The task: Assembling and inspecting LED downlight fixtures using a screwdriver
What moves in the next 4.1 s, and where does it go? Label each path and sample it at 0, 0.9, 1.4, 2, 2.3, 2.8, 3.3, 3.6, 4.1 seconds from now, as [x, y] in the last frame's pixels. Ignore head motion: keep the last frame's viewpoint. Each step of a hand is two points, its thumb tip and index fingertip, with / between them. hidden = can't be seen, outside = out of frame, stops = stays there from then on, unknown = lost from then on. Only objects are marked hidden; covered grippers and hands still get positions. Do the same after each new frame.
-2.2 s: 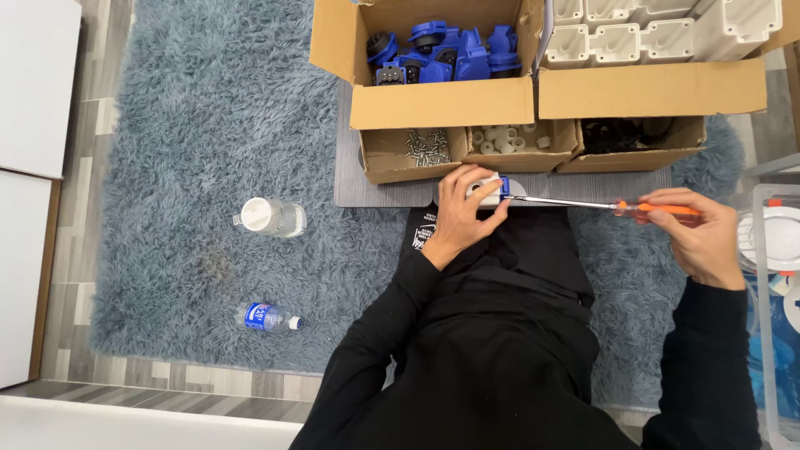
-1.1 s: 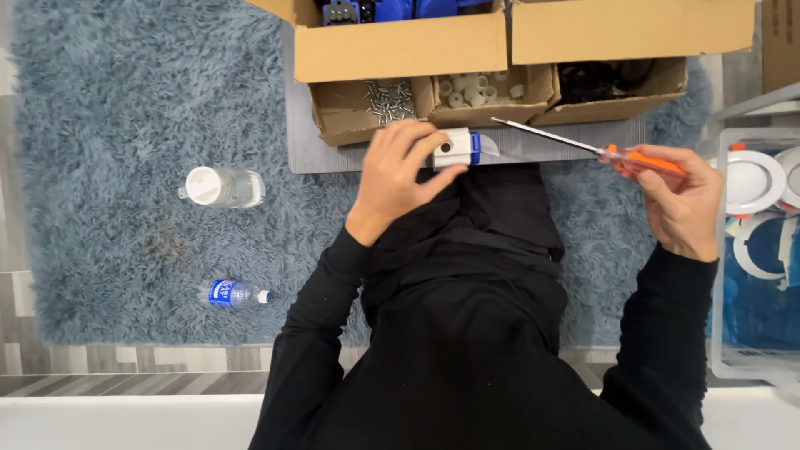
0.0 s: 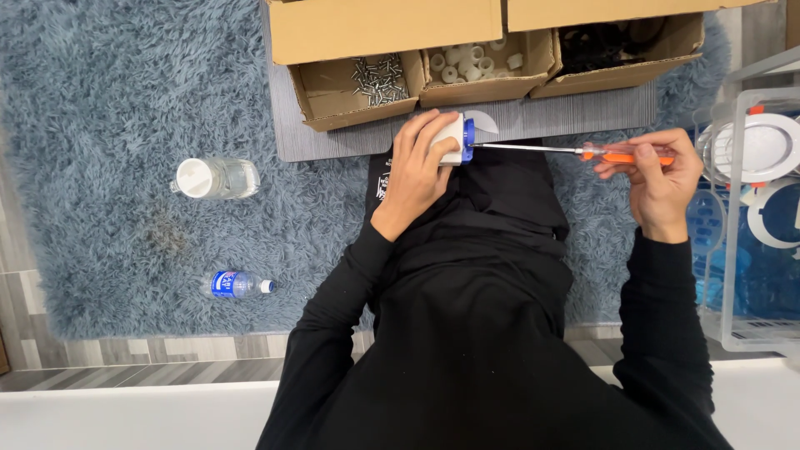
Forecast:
left hand: [446, 149]/[452, 148] [448, 145]/[467, 127] [446, 153]/[469, 127] [467, 166]/[467, 131] [471, 163]/[469, 132] [465, 154]/[468, 132] stops
right hand: [641, 142]/[634, 144] [627, 138]/[623, 143] [619, 135]/[619, 146] [614, 133]/[604, 141] [610, 155]/[614, 138] [610, 141]/[609, 135] [611, 134]/[605, 139] [608, 156]/[613, 133] [604, 158]/[612, 144]

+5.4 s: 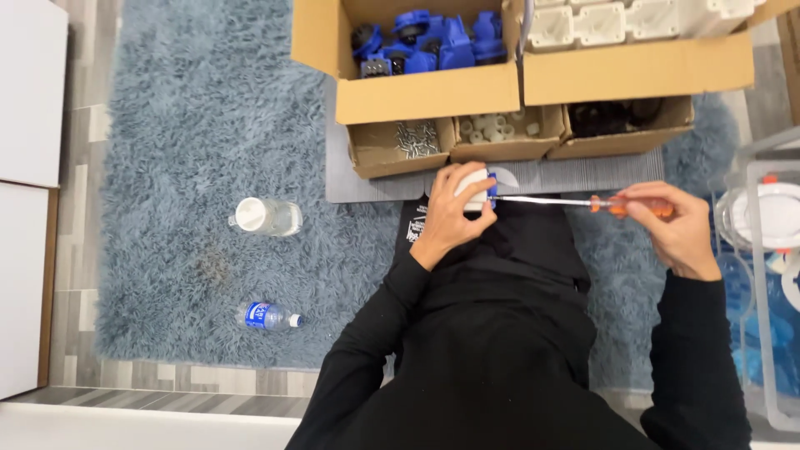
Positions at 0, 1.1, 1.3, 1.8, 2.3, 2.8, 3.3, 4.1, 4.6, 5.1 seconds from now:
orange-handled screwdriver: [589, 202] [593, 200] [596, 202] [608, 203] [609, 200] [595, 203] [588, 211] [581, 214] stops
left hand: [486, 201]/[492, 184] [491, 198]/[492, 183] [493, 197]/[496, 182] [472, 176]/[472, 172] [472, 185]/[468, 164] [491, 203]/[485, 165] [476, 193]/[484, 190] [493, 203]/[489, 194] [491, 202]/[493, 192] [489, 202]/[495, 192]
right hand: [627, 204]/[628, 197] [634, 202]/[629, 194] [641, 203]/[637, 199] [658, 204]/[651, 200] [649, 212]/[651, 197] [645, 210]/[643, 201] [634, 215]/[632, 206] [619, 218]/[619, 209] [624, 208]/[604, 200] [612, 223]/[616, 204]

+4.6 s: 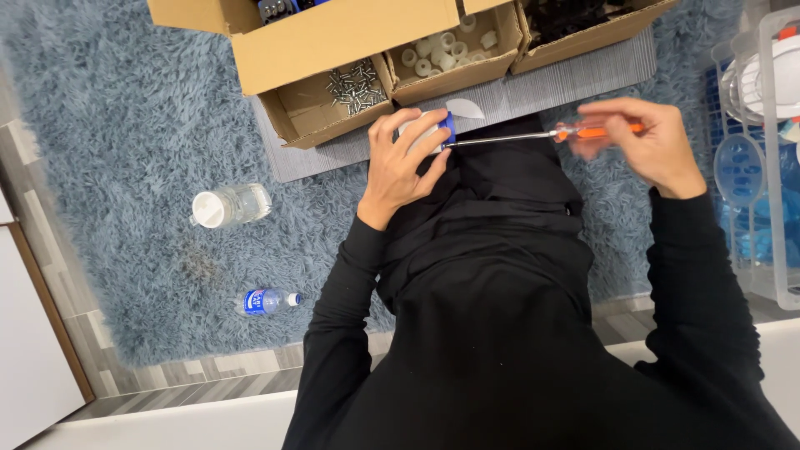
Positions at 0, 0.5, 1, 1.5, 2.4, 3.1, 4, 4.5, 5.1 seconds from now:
orange-handled screwdriver: [550, 134] [550, 130] [553, 129] [554, 127] [558, 124] [572, 125] [583, 109] [582, 115] [568, 121]
white square plastic housing: [425, 132] [425, 134] [425, 132] [421, 130] [418, 135] [414, 140] [409, 140] [419, 136] [424, 137]
blue socket cover with black core: [448, 127] [449, 128] [450, 127] [447, 126] [443, 127] [436, 132] [432, 136] [440, 131] [442, 129]
left hand: [446, 146]/[445, 134] [444, 147]/[448, 133] [441, 146]/[450, 133] [436, 144]/[447, 132] [440, 142]/[445, 135] [445, 144]/[445, 137] [435, 155]/[415, 137] [444, 150]/[427, 104] [442, 146]/[439, 131]
right hand: [604, 115]/[581, 109] [591, 138]/[593, 113] [597, 128]/[600, 110] [594, 110]/[593, 106] [604, 109]/[592, 106] [620, 119]/[616, 113] [639, 120]/[635, 100] [647, 109]/[646, 99] [629, 114]/[630, 105]

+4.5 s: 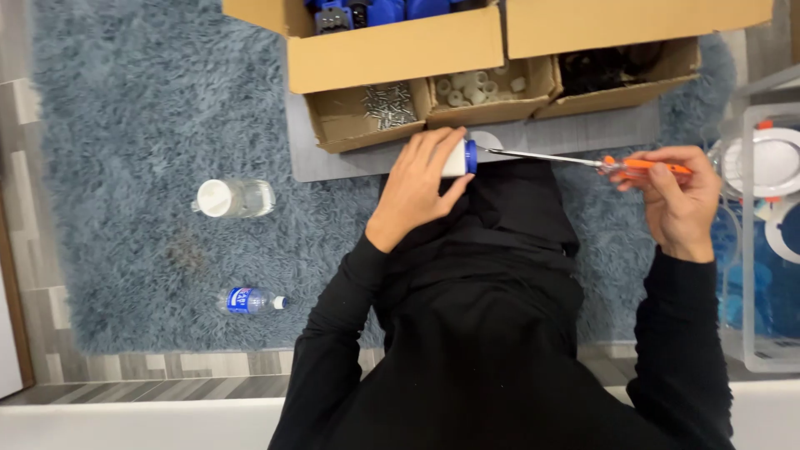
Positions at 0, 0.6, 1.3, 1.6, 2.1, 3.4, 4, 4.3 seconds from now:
orange-handled screwdriver: [595, 164] [581, 167] [572, 170] [572, 170] [569, 169] stops
left hand: [470, 174]/[462, 130] [467, 171]/[468, 156] stops
right hand: [654, 166]/[653, 158] [638, 169]/[638, 161] [627, 169]/[626, 163] [627, 159]/[618, 164] [607, 183]/[615, 168] [606, 170]/[606, 161] [605, 169]/[607, 162] [613, 153]/[596, 156]

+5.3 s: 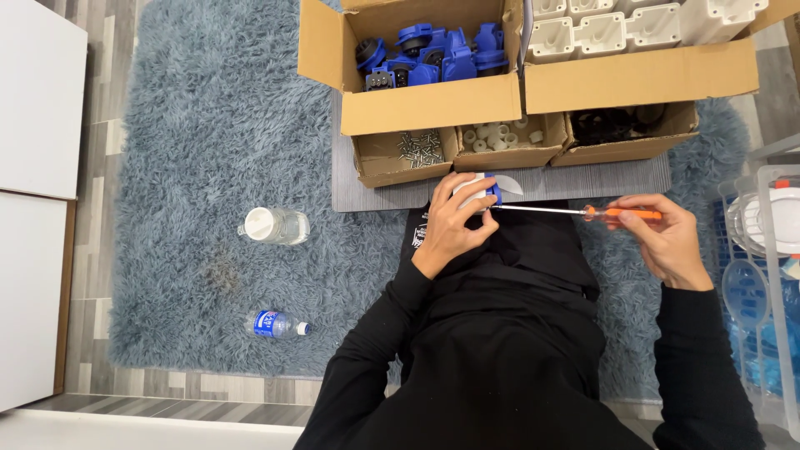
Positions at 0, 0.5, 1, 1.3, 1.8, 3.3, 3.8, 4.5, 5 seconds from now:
orange-handled screwdriver: [582, 212] [582, 215] [585, 213] [591, 214] [596, 218] [511, 276] [509, 274] [517, 262] [540, 244]
blue socket cover with black core: [494, 191] [493, 191] [493, 192] [494, 191] [492, 188] [492, 192] [483, 193] [471, 190] [504, 220]
left hand: [486, 207]/[493, 201] [487, 206]/[494, 201] [487, 206]/[492, 202] [491, 205]/[492, 201] [494, 209]/[499, 204] [491, 215]/[505, 187] [489, 222]/[497, 181] [489, 215]/[482, 179] [523, 257]/[515, 214]
right hand: [622, 215]/[621, 206] [619, 209]/[614, 211] [623, 210]/[613, 202] [633, 207]/[623, 204] [643, 215]/[635, 209] [518, 287]/[510, 272] [515, 286]/[507, 271] [519, 252]/[513, 237] [520, 205]/[515, 196]

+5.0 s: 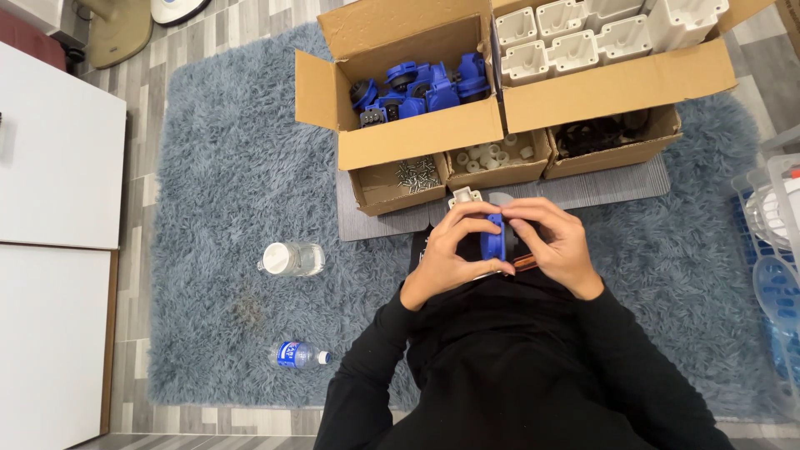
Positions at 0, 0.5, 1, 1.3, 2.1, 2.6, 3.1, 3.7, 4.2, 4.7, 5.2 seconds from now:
orange-handled screwdriver: [515, 265] [515, 265] [515, 265] [515, 265] [519, 255] [501, 216] [480, 212] [477, 226] [470, 224] [450, 218] [447, 223]
blue socket cover with black core: [494, 238] [498, 241] [441, 223] [431, 217] [417, 216] [424, 215] [426, 216] [429, 224] [420, 218] [409, 213] [416, 215]
left hand: [515, 272]/[501, 231] [517, 271]/[500, 230] [458, 237]/[434, 214] [432, 226]/[425, 207] [388, 211]/[413, 201] [404, 206]/[426, 202] [411, 205]/[431, 202] [419, 206]/[437, 213] [410, 202]/[431, 205] [391, 195]/[418, 200] [400, 195]/[425, 201]
right hand: [510, 221]/[503, 213] [519, 223]/[518, 217] [637, 135]/[634, 139] [590, 174]/[579, 170] [534, 264]/[526, 258] [543, 221]/[553, 225] [527, 214]/[551, 217] [515, 230]/[536, 229] [514, 227]/[536, 231] [509, 223]/[532, 226] [505, 226]/[528, 226]

